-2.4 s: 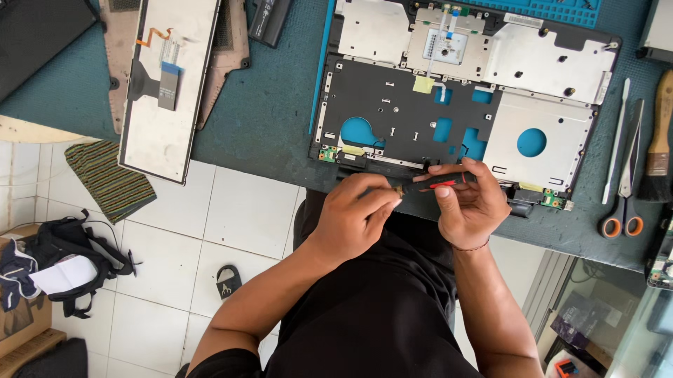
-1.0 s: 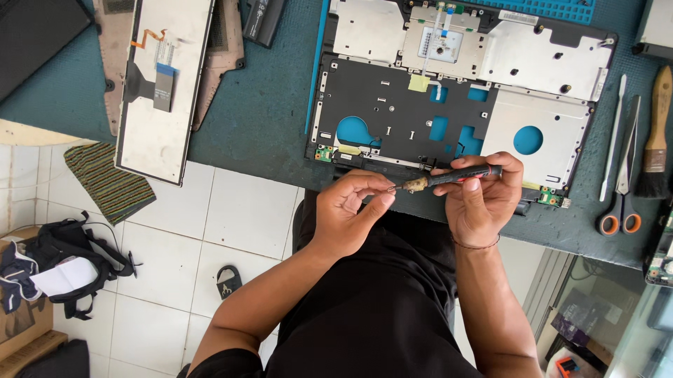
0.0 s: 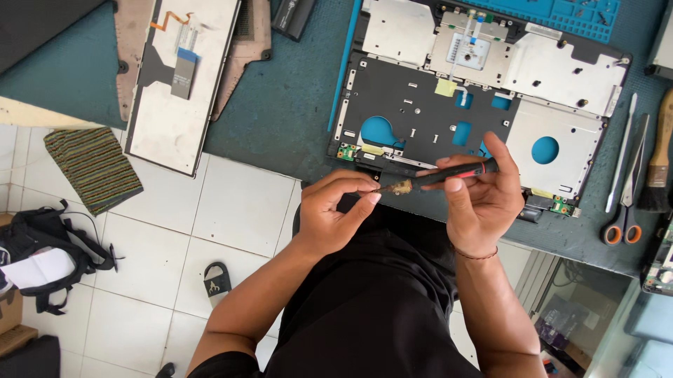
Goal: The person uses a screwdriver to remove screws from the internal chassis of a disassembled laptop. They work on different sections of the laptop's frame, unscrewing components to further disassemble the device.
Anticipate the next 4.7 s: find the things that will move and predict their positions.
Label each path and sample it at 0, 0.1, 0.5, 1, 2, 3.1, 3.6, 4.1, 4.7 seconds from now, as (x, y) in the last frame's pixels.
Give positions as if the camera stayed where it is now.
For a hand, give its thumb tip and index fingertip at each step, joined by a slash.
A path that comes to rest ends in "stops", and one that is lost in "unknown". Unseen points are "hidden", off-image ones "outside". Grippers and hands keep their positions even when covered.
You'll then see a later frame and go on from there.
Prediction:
black and red screwdriver: (435, 177) (425, 174) (396, 142) (376, 142) (393, 127) (353, 144) stops
left hand: (381, 193)/(375, 187) (371, 191)/(364, 181) (344, 169)/(339, 148) (342, 163)/(343, 149) stops
right hand: (456, 179)/(492, 138) (443, 174)/(483, 130) (409, 148)/(434, 111) (386, 145)/(394, 113) (406, 133)/(426, 91) (362, 148)/(350, 125) (371, 151)/(348, 133) (367, 151)/(344, 139) (372, 151)/(352, 131)

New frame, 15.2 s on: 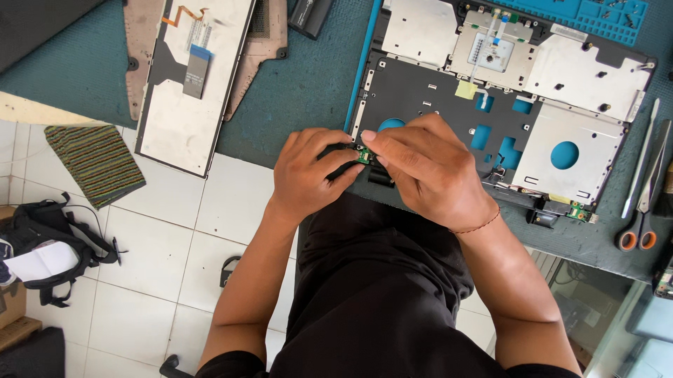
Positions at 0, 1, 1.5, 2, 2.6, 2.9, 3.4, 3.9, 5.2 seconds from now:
black and red screwdriver: (372, 153) (377, 158) (375, 158) (469, 146) (583, 203) (572, 228) (576, 240) (566, 243) (563, 238)
left hand: (361, 159)/(356, 156) (360, 160)/(359, 157) (361, 161)/(358, 159) (363, 164)/(367, 153) (363, 153)/(375, 138) (482, 218)/(492, 213) (547, 235)/(556, 232) (563, 238)/(566, 240) (555, 227)/(555, 225)
right hand: (383, 150)/(362, 137) (383, 160)/(368, 145) (385, 158)/(366, 150) (481, 147)/(518, 112) (617, 203)/(631, 217) (601, 240)/(623, 239) (589, 246)/(607, 245) (582, 247)/(589, 245) (592, 250)/(597, 244)

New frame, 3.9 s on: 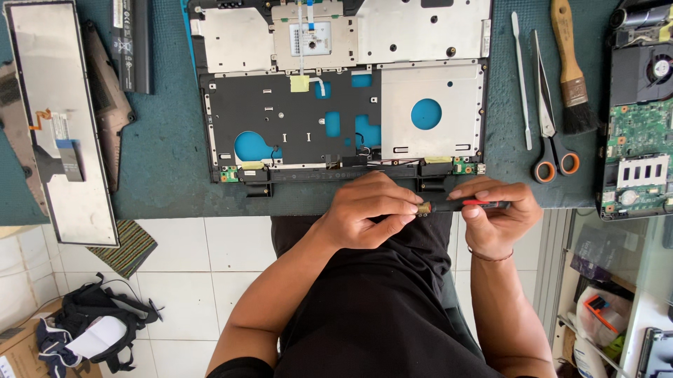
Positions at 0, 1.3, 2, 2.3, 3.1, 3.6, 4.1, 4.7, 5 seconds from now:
black and red screwdriver: (455, 206) (461, 199) (459, 199) (459, 199) (517, 177) (500, 175) (486, 173) (476, 177) (474, 175)
left hand: (415, 213)/(419, 214) (407, 203)/(406, 201) (405, 203)/(406, 199) (405, 205)/(407, 199) (431, 199)/(438, 176) (429, 197)/(437, 176) stops
right hand: (467, 207)/(481, 201) (486, 204)/(498, 194) (480, 204)/(491, 194) (480, 201)/(486, 193) (512, 175)/(566, 162) (495, 176)/(538, 159) (481, 175)/(516, 144) (474, 184)/(488, 167) (489, 178)/(493, 160)

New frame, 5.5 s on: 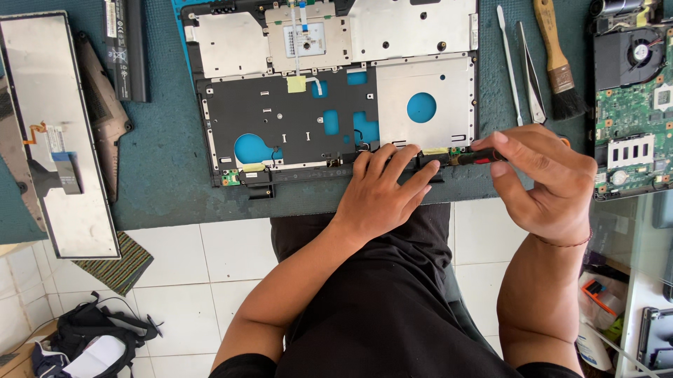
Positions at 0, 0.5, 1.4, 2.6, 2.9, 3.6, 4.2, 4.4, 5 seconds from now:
black and red screwdriver: (475, 158) (470, 165) (474, 160) (471, 160) (469, 159) (461, 160) (474, 158) stops
right hand: (496, 158)/(495, 138) (483, 166)/(481, 153) (493, 159)/(491, 145) (482, 163)/(485, 143) (484, 157)/(484, 142) (462, 160)/(463, 143) (494, 160)/(493, 145) (480, 168)/(493, 150) (483, 164)/(489, 144)

